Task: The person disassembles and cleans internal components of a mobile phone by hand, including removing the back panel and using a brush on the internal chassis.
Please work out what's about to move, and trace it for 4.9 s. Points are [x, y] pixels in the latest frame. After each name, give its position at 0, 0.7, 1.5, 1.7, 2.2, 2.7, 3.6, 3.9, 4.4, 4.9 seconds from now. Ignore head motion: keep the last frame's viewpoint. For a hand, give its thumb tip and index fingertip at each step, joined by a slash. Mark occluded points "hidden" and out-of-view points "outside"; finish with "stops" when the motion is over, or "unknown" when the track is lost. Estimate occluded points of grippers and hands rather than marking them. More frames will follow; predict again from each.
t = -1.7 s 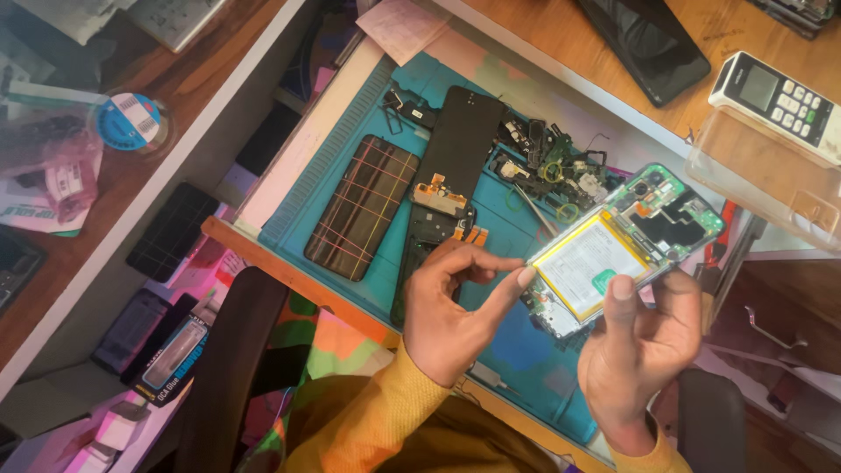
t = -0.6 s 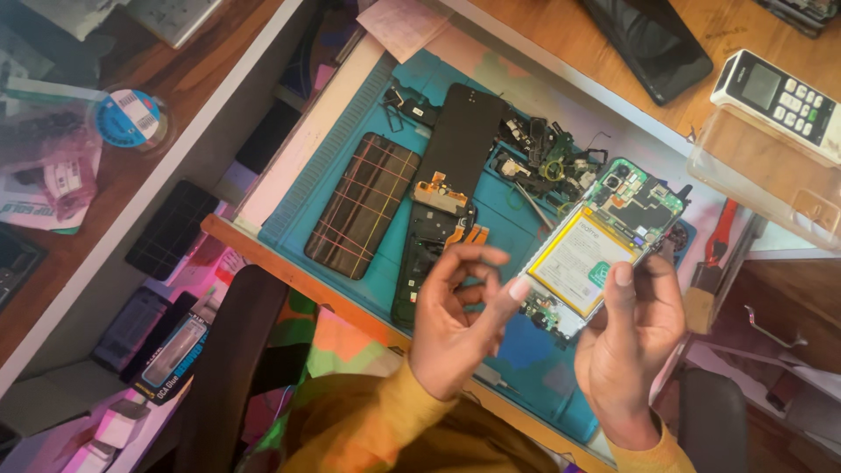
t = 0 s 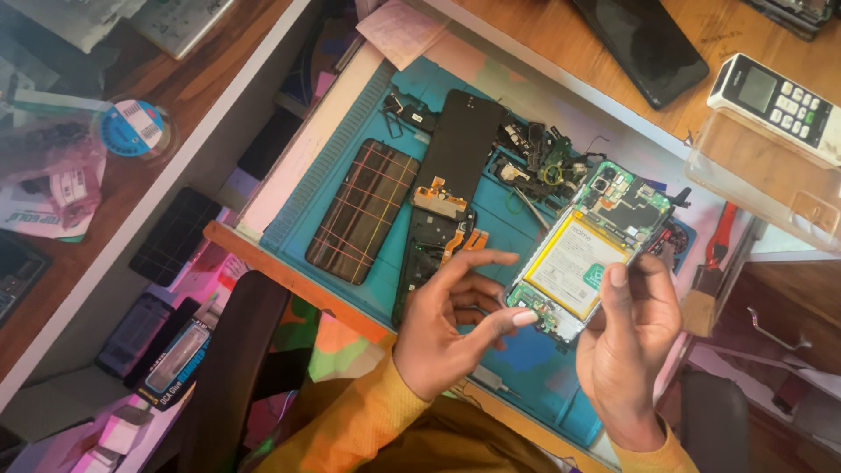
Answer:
open phone chassis with yellow-edged battery: [589, 252] [586, 252] [507, 275] [476, 252] [438, 232] [431, 223] [378, 196] [376, 195] [387, 203] [386, 205]
wide orange flex cable: [474, 243] [474, 243] [474, 243] [474, 243] [474, 243] [474, 243] [474, 243] [474, 243] [453, 265] [472, 279]
small black plastic phone part: hidden hidden hidden [567, 320] [588, 309] [619, 298] [624, 317] stops
left hand: [525, 321]/[511, 262] [524, 320]/[518, 298] [472, 222]/[528, 220] [430, 214]/[495, 209] [391, 197]/[456, 182] [387, 193]/[450, 176] [329, 166]/[392, 146] [325, 167]/[391, 147] [336, 171]/[402, 151] [337, 177]/[400, 154]
right hand: [617, 273]/[611, 251] [616, 271]/[615, 252] [544, 282]/[551, 246] [582, 267]/[582, 239] [563, 317]/[566, 296] [604, 304]/[586, 287] [463, 246]/[443, 211] [449, 237]/[452, 210] [482, 253]/[500, 253] [499, 241]/[518, 236]

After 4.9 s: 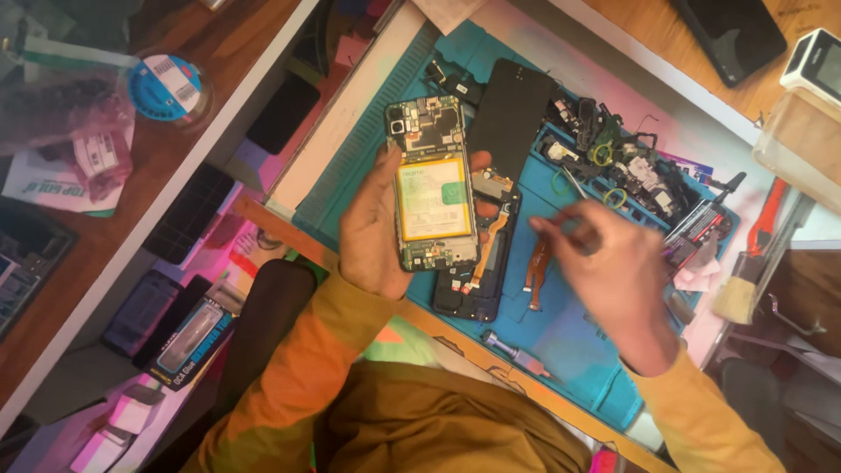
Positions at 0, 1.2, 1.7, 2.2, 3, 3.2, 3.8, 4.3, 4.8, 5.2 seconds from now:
open phone chassis with yellow-edged battery: [432, 184] [524, 245] [539, 267] [558, 289] [561, 290] [558, 290] [556, 291] [555, 293] [553, 290] [560, 297]
narrow orange flex cable: [486, 247] [586, 258] [553, 307] [552, 310] [543, 307] [539, 307] [535, 308] [534, 309] [534, 314] [545, 311]
left hand: [384, 152]/[449, 130] [447, 202]/[540, 175] [479, 233]/[547, 213] [541, 325]/[554, 230] [532, 322]/[557, 232] [531, 319]/[557, 232] [529, 323]/[557, 241] [543, 315]/[569, 245] [536, 303]/[557, 240] [555, 316]/[570, 253]
right hand: [539, 227]/[558, 222] [597, 204]/[592, 184] [586, 276]/[589, 247] [551, 272]/[585, 247] [568, 271]/[596, 188] [563, 270]/[591, 195] [560, 274]/[592, 200] [555, 271]/[607, 189] [557, 272]/[596, 186] [561, 275]/[591, 208]

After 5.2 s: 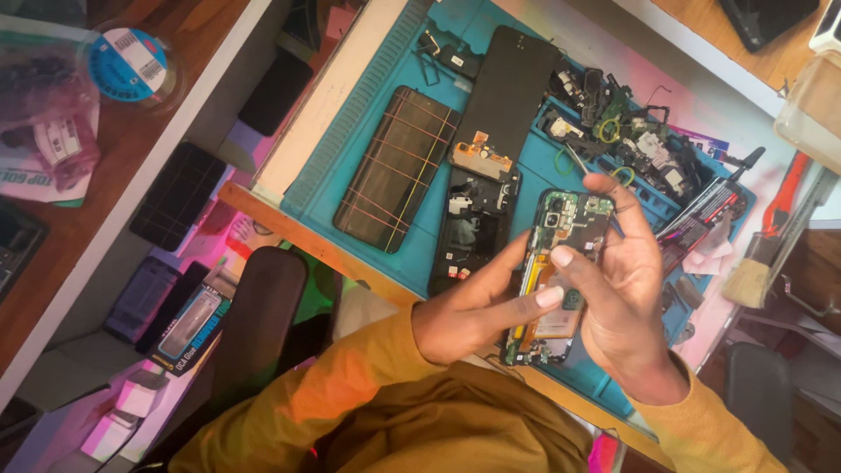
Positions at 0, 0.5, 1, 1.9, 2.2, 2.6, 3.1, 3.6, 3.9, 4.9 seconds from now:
open phone chassis with yellow-edged battery: [557, 277] [557, 275] [477, 208] [476, 217] [473, 219] [509, 249] [510, 246] [524, 258] [529, 260] [538, 258]
wide orange flex cable: hidden hidden [545, 240] [542, 238] [566, 236] [514, 269] [512, 270] [521, 278] [523, 285] [538, 272]
narrow orange flex cable: [535, 292] [536, 289] [446, 241] [449, 248] [447, 250] [489, 261] [490, 255] [500, 263] [506, 263] [513, 272]
left hand: [550, 297]/[568, 231] [546, 300]/[565, 228] [466, 205]/[483, 140] [458, 191]/[487, 154] [456, 196]/[482, 159] [515, 254]/[516, 197] [514, 252]/[515, 192] [529, 268]/[510, 167] [528, 272]/[514, 175] [540, 287]/[525, 195]
right hand: [558, 253]/[590, 181] [559, 257]/[584, 170] [601, 204]/[606, 171] [546, 241]/[565, 196] [574, 238]/[564, 216] [532, 271]/[538, 244] [572, 240]/[599, 179] [561, 243]/[567, 189] [556, 250]/[574, 179] [560, 254]/[583, 180]

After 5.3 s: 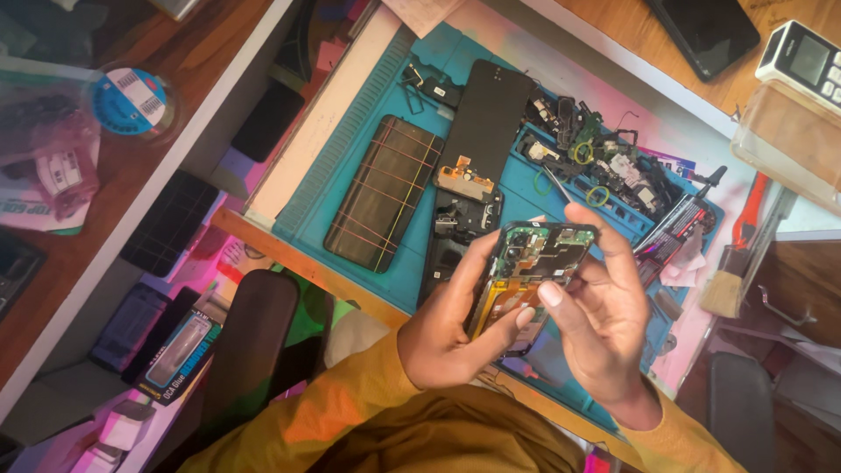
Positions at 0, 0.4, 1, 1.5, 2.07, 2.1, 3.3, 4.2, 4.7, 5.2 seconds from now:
open phone chassis with yellow-edged battery: [528, 281] [531, 283] [530, 285] [531, 281] [522, 279] [521, 280] [496, 293] [509, 310] [377, 201] [370, 197]
wide orange flex cable: [523, 298] [524, 300] [526, 299] [524, 299] [516, 299] [513, 301] [490, 317] [504, 334] [381, 220] [374, 217]
narrow orange flex cable: [499, 298] [501, 300] [501, 303] [500, 302] [493, 297] [492, 296] [467, 316] [481, 343] [363, 224] [356, 221]
small silver screwdriver: hidden hidden hidden hidden hidden hidden hidden hidden [497, 355] [545, 366]
left hand: [525, 318]/[522, 228] [527, 320]/[526, 237] [529, 319]/[534, 243] [527, 321]/[531, 244] [520, 321]/[504, 231] [519, 320]/[502, 230] [486, 267]/[494, 218] [504, 284]/[484, 191] [322, 166]/[320, 108] [312, 162]/[316, 106]
right hand: [548, 291]/[578, 209] [552, 293]/[579, 215] [551, 292]/[578, 233] [546, 287]/[573, 217] [536, 282]/[557, 213] [536, 282]/[554, 212] [538, 279]/[542, 211] [576, 253]/[557, 236] [486, 361]/[498, 339] [525, 336]/[528, 305]

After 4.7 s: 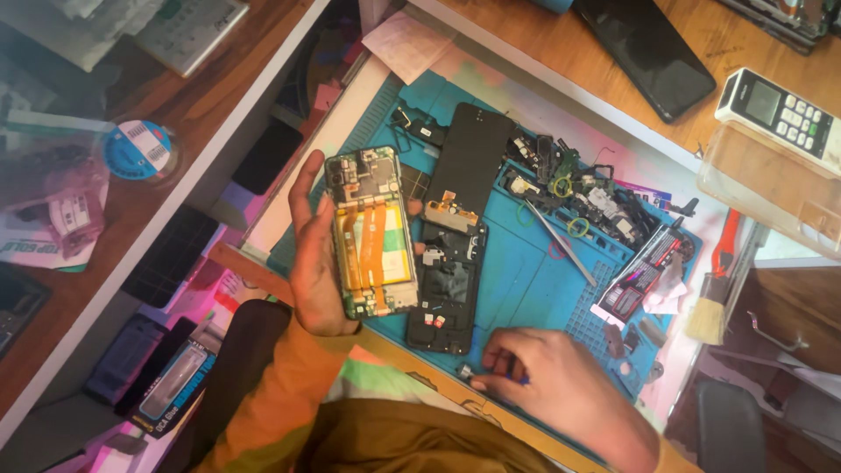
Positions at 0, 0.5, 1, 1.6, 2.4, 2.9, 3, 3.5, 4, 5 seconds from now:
open phone chassis with yellow-edged battery: [372, 233] [365, 229] [360, 226] [371, 237] [459, 298] stops
dark display panel with orange connector: [468, 167] [468, 167] [468, 167] [504, 178] [558, 242] [541, 249] [542, 250] [552, 248] [582, 245] [579, 259]
narrow orange flex cable: [359, 254] [352, 252] [345, 245] [358, 256] [434, 316] stops
small silver screwdriver: [489, 377] [535, 387] [511, 396] stops
left hand: [321, 203]/[320, 149] [312, 199]/[316, 148] [306, 196]/[310, 148] [344, 207]/[329, 154] [483, 334]/[484, 326] [485, 339]/[488, 331] [489, 339]/[490, 331] [490, 340]/[494, 331] [475, 324]/[487, 317] [470, 323]/[476, 330]
right hand: [479, 383]/[491, 361] [515, 358]/[518, 327] [486, 196]/[504, 196] [539, 199]/[535, 192] [581, 281]/[583, 232] [579, 279]/[574, 233] [578, 279]/[572, 238] [580, 281]/[584, 236] [588, 303]/[613, 255] [579, 314]/[605, 258]

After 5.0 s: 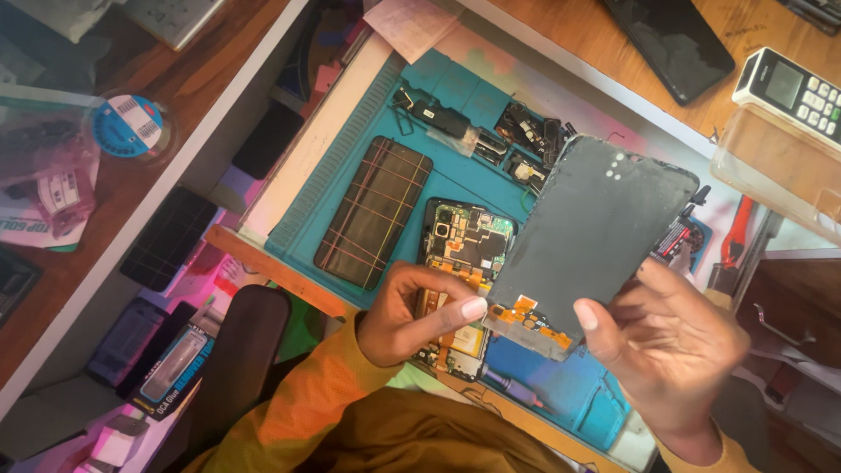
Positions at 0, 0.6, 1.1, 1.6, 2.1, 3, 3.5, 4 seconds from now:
open phone chassis with yellow-edged battery: [461, 286] [467, 290] [447, 271] [436, 259] [453, 264] [447, 274] [431, 257] [440, 261]
dark display panel with orange connector: [591, 246] [574, 246] [536, 264] [526, 280] [535, 280] [529, 291] [527, 298] [547, 314]
wide orange flex cable: hidden hidden [440, 328] [435, 278] [461, 314] [444, 297] [434, 310] [439, 307]
narrow orange flex cable: [438, 302] [439, 307] [423, 287] [414, 278] [433, 274] [423, 293] [410, 274] [416, 274]
left hand: [472, 310]/[478, 318] [481, 323]/[486, 327] [467, 290]/[479, 280] [470, 279]/[471, 276] [465, 272]/[477, 261] [471, 300]/[487, 278] [446, 267]/[456, 276] [446, 270]/[455, 278]
right hand: [586, 303]/[617, 245] [595, 295]/[604, 237] [577, 291]/[569, 237] [568, 306]/[571, 262] [574, 298]/[571, 250] [572, 289]/[536, 258] [572, 306]/[552, 268] [608, 326]/[583, 275]

